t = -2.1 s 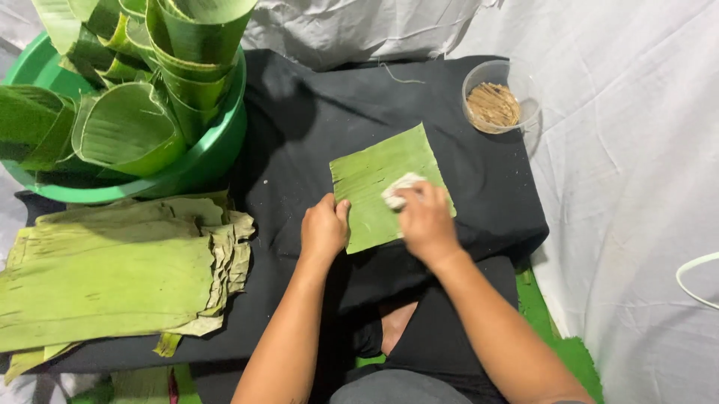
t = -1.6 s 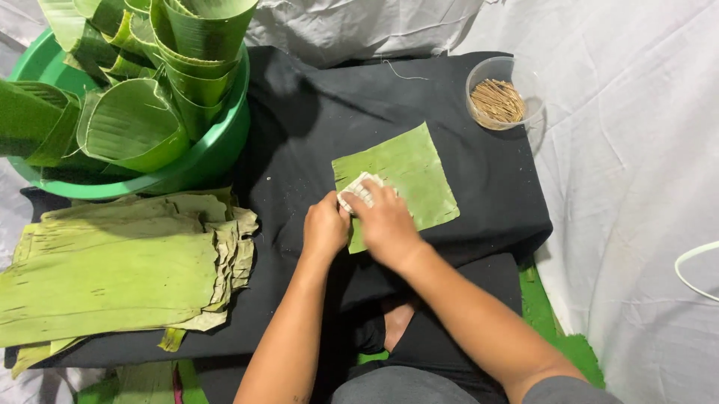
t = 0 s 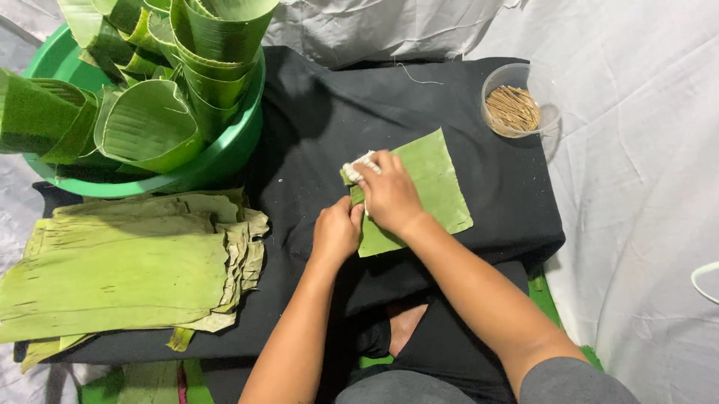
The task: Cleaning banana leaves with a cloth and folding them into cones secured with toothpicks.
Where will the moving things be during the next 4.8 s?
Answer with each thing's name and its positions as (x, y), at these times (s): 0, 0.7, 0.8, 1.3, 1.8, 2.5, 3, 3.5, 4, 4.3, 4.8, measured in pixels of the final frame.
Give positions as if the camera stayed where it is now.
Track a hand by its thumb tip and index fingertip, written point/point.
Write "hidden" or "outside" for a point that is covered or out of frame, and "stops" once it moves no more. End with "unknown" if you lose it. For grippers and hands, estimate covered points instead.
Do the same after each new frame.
square green banana leaf piece: (409, 192) (402, 204) (398, 203) (401, 198) (400, 200) (399, 199) (398, 199) (401, 199) (396, 198) (403, 200) (395, 197)
white checkered cloth: (363, 174) (418, 194) (410, 202) (414, 206) (378, 196) (421, 202) (320, 178) (384, 183) (420, 157) (397, 167) (425, 165)
left hand: (360, 209)/(354, 220) (360, 207)/(356, 219) (358, 207)/(355, 217) (396, 192)/(377, 173) (389, 208)/(389, 185) (429, 216)/(430, 192) (332, 189)/(320, 164) (390, 194)/(388, 176) (425, 171)/(424, 152) (403, 180)/(399, 163) (435, 180)/(428, 159)
right hand: (365, 182)/(358, 168) (412, 185)/(416, 170) (401, 200)/(409, 179) (438, 192)/(449, 167) (446, 191)/(441, 177) (446, 192)/(439, 181) (442, 194)/(438, 181) (442, 195)/(439, 180) (443, 195)/(443, 189) (446, 195)/(443, 181) (442, 194)/(443, 194)

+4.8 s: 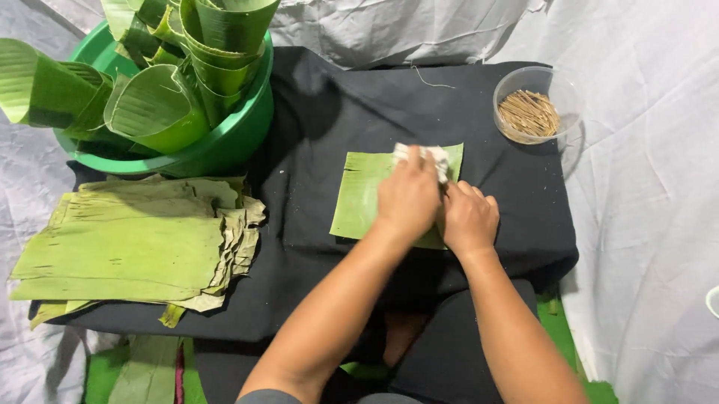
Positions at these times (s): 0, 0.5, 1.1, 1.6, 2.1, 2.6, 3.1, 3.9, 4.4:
white checkered cloth: (421, 163) (349, 157) (386, 176) (422, 190) (321, 187) (372, 206) (420, 218) (421, 192) (318, 176)
left hand: (430, 178)/(426, 157) (352, 163)/(349, 154) (387, 187)/(389, 172) (424, 203)/(428, 181) (333, 195)/(322, 173) (374, 220)/(378, 199) (427, 233)/(427, 207) (428, 208)/(423, 188) (323, 180)/(318, 165)
right hand: (441, 194)/(444, 194) (442, 194)/(442, 177) (439, 191)/(439, 177) (440, 192)/(440, 174) (438, 190)/(440, 175) (438, 191)/(439, 173) (433, 186)/(443, 180) (444, 193)/(439, 174) (439, 190)/(438, 175)

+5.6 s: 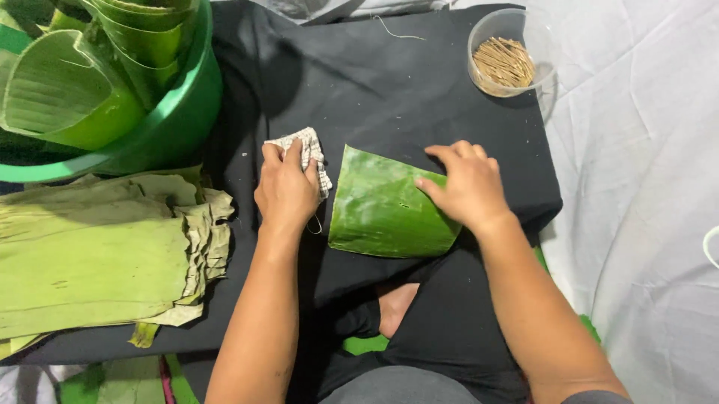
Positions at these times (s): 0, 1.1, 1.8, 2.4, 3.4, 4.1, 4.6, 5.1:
square green banana leaf piece: (395, 206) (380, 164) (383, 161) (384, 160) (383, 160) (383, 163) (390, 153) (390, 154)
white checkered cloth: (301, 158) (295, 139) (304, 167) (329, 151) (324, 120) (322, 118) (380, 126) (363, 131)
left hand: (312, 165)/(299, 148) (313, 163)/(297, 124) (309, 182)/(307, 156) (335, 166)/(333, 144) (321, 125)/(319, 110) (326, 128)/(319, 103) (396, 149)/(382, 112) (360, 142)/(364, 115)
right hand: (423, 184)/(431, 155) (410, 170)/(414, 142) (419, 166)/(420, 136) (415, 170)/(422, 135) (413, 169)/(420, 134) (412, 172)/(422, 134) (402, 154)/(410, 119) (400, 154)/(411, 119)

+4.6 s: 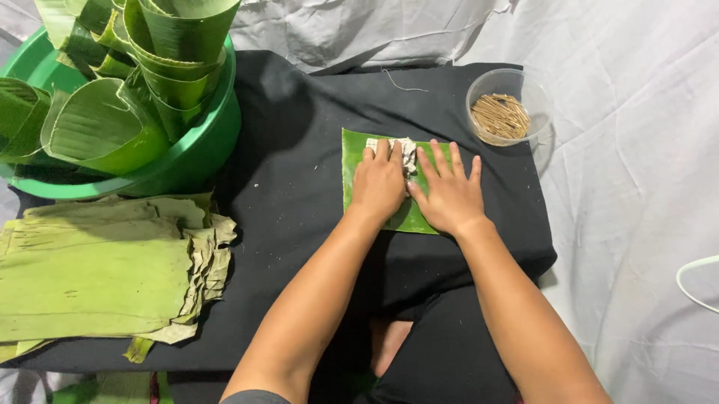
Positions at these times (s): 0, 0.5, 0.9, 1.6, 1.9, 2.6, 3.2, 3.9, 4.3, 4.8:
white checkered cloth: (392, 157) (375, 161) (349, 178) (338, 192) (387, 184) (390, 176) (380, 162) (373, 155) (394, 186) (396, 168)
left hand: (405, 179)/(395, 144) (371, 171)/(376, 146) (350, 187)/(352, 165) (341, 201)/(339, 178) (383, 188)/(390, 165) (388, 182)/(394, 158) (376, 170)/(382, 147) (374, 163)/(365, 137) (355, 184)/(339, 187) (362, 192)/(338, 185)
right hand: (411, 184)/(420, 153) (409, 184)/(422, 152) (414, 182)/(422, 151) (411, 181)/(420, 151) (415, 182)/(420, 150) (415, 185)/(419, 151) (413, 186)/(418, 153) (415, 175)/(420, 147) (422, 170)/(430, 150) (384, 194)/(385, 170)

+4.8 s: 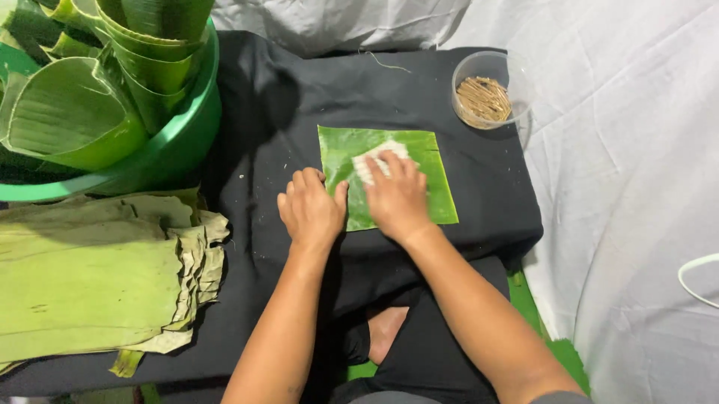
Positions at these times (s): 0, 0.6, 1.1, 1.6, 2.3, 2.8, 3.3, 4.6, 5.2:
white checkered cloth: (380, 162) (373, 156) (377, 139) (402, 144) (363, 153) (370, 147) (426, 139) (384, 164) (357, 164)
left hand: (345, 187)/(321, 181) (345, 185)/(331, 167) stops
right hand: (368, 189)/(368, 163) (366, 177)/(357, 160) (368, 159)/(361, 143) (399, 159)/(393, 144) (355, 168)/(349, 151) (366, 168)/(347, 159) (421, 151)/(421, 134) (372, 185)/(365, 163) (351, 184)/(342, 164)

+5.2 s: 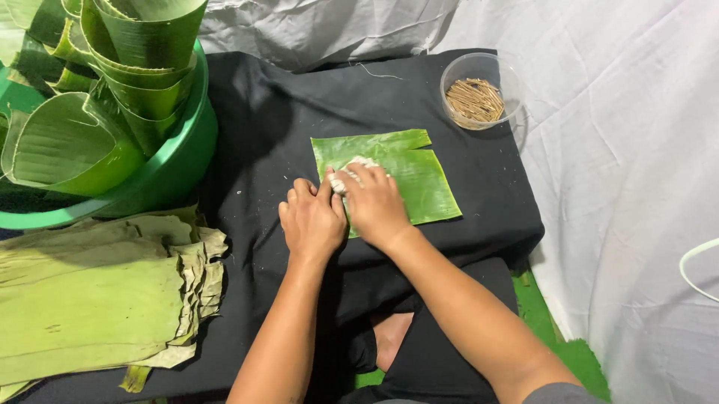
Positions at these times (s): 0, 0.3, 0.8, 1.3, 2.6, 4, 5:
square green banana leaf piece: (385, 181) (381, 182) (385, 183) (384, 184) (384, 185) (389, 192) (389, 203)
white checkered cloth: (353, 174) (429, 155) (372, 172) (354, 150) (472, 165) (501, 175) (501, 175)
left hand: (339, 198)/(331, 176) (339, 197)/(331, 174) (337, 198)/(330, 175) (337, 199)/(329, 175) (338, 200)/(330, 176) (316, 193)/(331, 177) (335, 206)/(343, 199)
right hand: (348, 194)/(338, 175) (426, 171)/(420, 153) (368, 190)/(356, 172) (356, 165)/(339, 154) (477, 167)/(464, 155) (446, 181)/(436, 181) (429, 166)/(431, 150)

